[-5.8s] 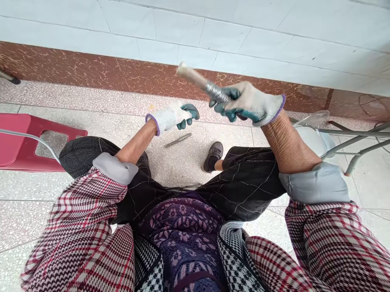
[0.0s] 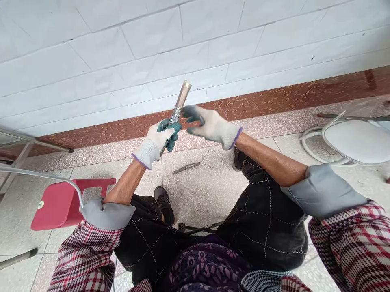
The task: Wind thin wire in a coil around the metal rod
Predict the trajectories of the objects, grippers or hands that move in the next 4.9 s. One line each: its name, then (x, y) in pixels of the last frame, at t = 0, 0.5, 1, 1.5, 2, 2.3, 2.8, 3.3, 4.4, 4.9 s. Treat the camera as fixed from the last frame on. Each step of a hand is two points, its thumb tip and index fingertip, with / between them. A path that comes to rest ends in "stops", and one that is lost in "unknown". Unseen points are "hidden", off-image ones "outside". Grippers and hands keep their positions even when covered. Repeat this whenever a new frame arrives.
long wire-wrapped metal rod: (175, 118) (175, 125) (176, 133) (161, 120) (163, 121) (170, 136) (166, 130) (172, 117) (200, 115) (162, 120)
short metal rod: (186, 168) (186, 168) (186, 168) (188, 165) (193, 166) (198, 168) stops
left hand: (178, 126)/(178, 129) (180, 124)/(185, 129) (175, 132)/(174, 126) (167, 122)/(162, 114) (166, 119)/(162, 114) (172, 135)/(171, 129) (171, 134)/(169, 130) (164, 105)/(160, 107) (175, 125)/(179, 126) (165, 133)/(163, 131)
right hand: (189, 129)/(180, 113) (194, 135)/(189, 136) (198, 130)/(189, 131) (188, 150)/(181, 152) (182, 154)/(178, 157) (193, 127)/(188, 130) (179, 157)/(175, 159) (189, 139)/(185, 142) (195, 101)/(193, 118) unknown

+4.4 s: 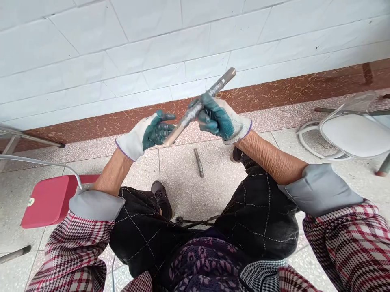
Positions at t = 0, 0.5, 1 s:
long wire-wrapped metal rod: (199, 106) (158, 113) hidden
left hand: (173, 118)/(177, 119) (162, 126)/(159, 125) unknown

